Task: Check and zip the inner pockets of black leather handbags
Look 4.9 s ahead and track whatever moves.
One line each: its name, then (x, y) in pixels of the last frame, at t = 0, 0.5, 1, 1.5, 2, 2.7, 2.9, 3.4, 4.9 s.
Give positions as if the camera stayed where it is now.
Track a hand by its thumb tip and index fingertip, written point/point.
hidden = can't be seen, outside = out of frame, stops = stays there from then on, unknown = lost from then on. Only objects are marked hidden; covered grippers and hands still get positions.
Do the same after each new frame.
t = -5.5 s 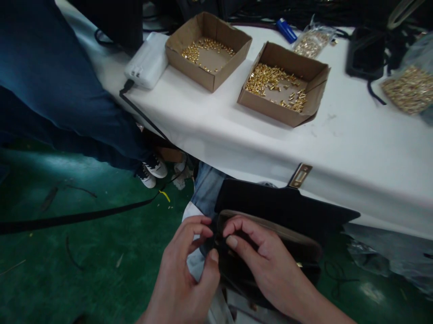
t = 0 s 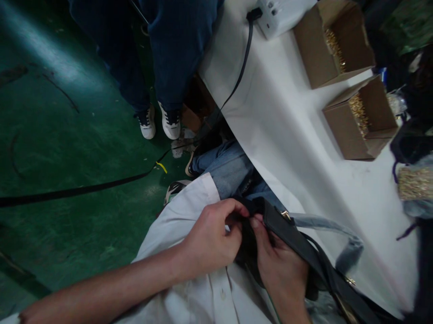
black leather handbag with gold clasp: (298, 259) (307, 263) (304, 263) (315, 259) (299, 255) (313, 282) (314, 277) (335, 289) (331, 268)
left hand: (237, 225)/(249, 219) (253, 253)/(250, 209) (251, 251)/(252, 223) (286, 209)/(312, 198) (271, 228)/(272, 198) (275, 208)/(291, 216) (314, 212)/(322, 221) (315, 267)/(330, 262) (320, 246)/(317, 254)

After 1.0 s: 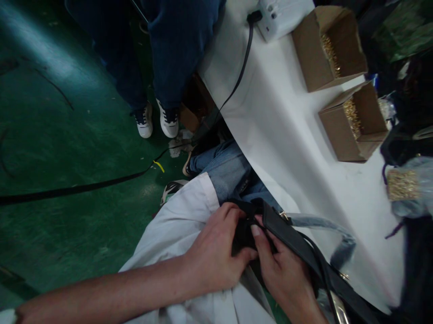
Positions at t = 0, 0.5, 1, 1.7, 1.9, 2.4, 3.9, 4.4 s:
black leather handbag with gold clasp: (299, 261) (309, 257) (295, 254) (307, 279) (308, 274) (328, 285) (325, 265) (320, 266)
left hand: (247, 250)/(249, 222) (282, 209)/(307, 198) (267, 227)/(269, 197) (271, 208)/(287, 215) (309, 211)/(316, 220) (309, 265)/(323, 259) (314, 244)/(311, 252) (321, 246)/(308, 251)
right hand: (253, 232)/(251, 221) (288, 215)/(276, 200) (303, 215)/(281, 195) (336, 220)/(349, 233) (359, 246)/(393, 279) (342, 287)/outside (368, 270)/(346, 255) (361, 266)/(342, 255)

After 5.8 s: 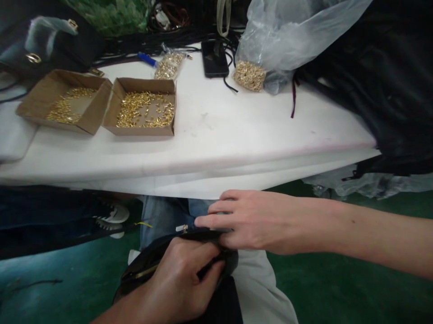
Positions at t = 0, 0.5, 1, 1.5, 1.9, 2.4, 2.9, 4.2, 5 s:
black leather handbag with gold clasp: (179, 274) (174, 276) (173, 276) (178, 280) (175, 280) (178, 284) (183, 287) (186, 291) (178, 287)
left hand: (217, 258)/(224, 268) (217, 262)/(218, 280) (214, 269)/(220, 282) (220, 280)/(222, 302) (213, 285)/(226, 262) (217, 266)/(226, 267) (210, 272)/(218, 277) (227, 299)/(228, 295) (218, 292)/(221, 286)
right hand: (231, 245)/(235, 247) (236, 246)/(242, 261) (236, 256)/(238, 275) (250, 275)/(241, 289) (239, 272)/(232, 296) (226, 275)/(236, 287) (226, 270)/(229, 290) (247, 273)/(244, 290) (231, 264)/(235, 273)

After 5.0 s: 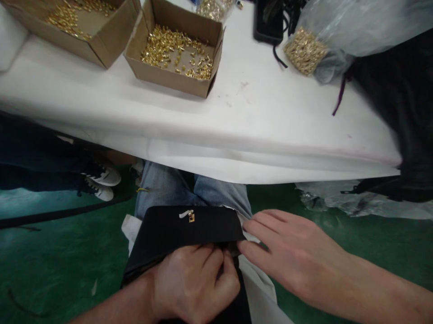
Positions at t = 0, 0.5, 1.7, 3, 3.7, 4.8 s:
left hand: (229, 271)/(229, 265) (228, 271)/(225, 277) (221, 281)/(228, 271) (217, 267)/(222, 282) (222, 266)/(230, 267) (227, 269)/(230, 273)
right hand: (250, 248)/(248, 256) (247, 250)/(245, 271) (250, 261)/(246, 284) (245, 261)/(240, 277) (246, 259)/(238, 270) (247, 257)/(241, 271)

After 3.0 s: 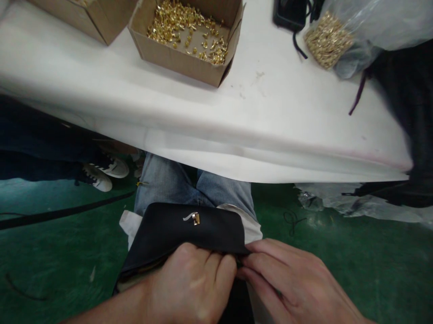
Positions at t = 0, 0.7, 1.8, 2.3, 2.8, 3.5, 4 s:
black leather handbag with gold clasp: (186, 257) (190, 256) (192, 254) (192, 255) (191, 257) (194, 258) (194, 276)
left hand: (222, 268)/(226, 283) (227, 266)/(235, 268) (231, 269)/(233, 273) (228, 272)/(233, 268) (230, 272)/(235, 264) (233, 262)/(241, 266) (218, 268)/(235, 265)
right hand: (251, 263)/(244, 279) (252, 261)/(244, 272) (253, 259)/(246, 273) (256, 261)/(249, 275) (256, 260)/(245, 269) (248, 263)/(250, 266) (255, 251)/(253, 266)

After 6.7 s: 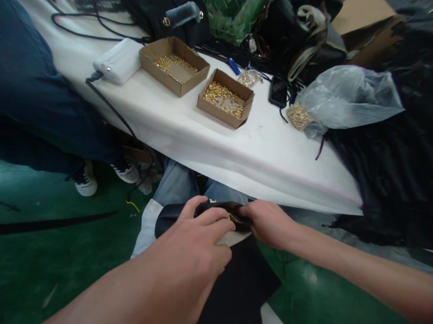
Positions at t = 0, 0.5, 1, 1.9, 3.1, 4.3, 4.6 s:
black leather handbag with gold clasp: (216, 257) (221, 258) (214, 263) (213, 260) (221, 266) (220, 268) (220, 269)
left hand: (221, 267)/(231, 280) (218, 249)/(227, 261) (239, 230)/(237, 233) unknown
right hand: (253, 221)/(243, 223) (250, 225)/(243, 225) (248, 228)/(239, 230) (260, 236)/(246, 231) (263, 240)/(251, 236) (262, 242)/(249, 237) (262, 244)/(250, 241)

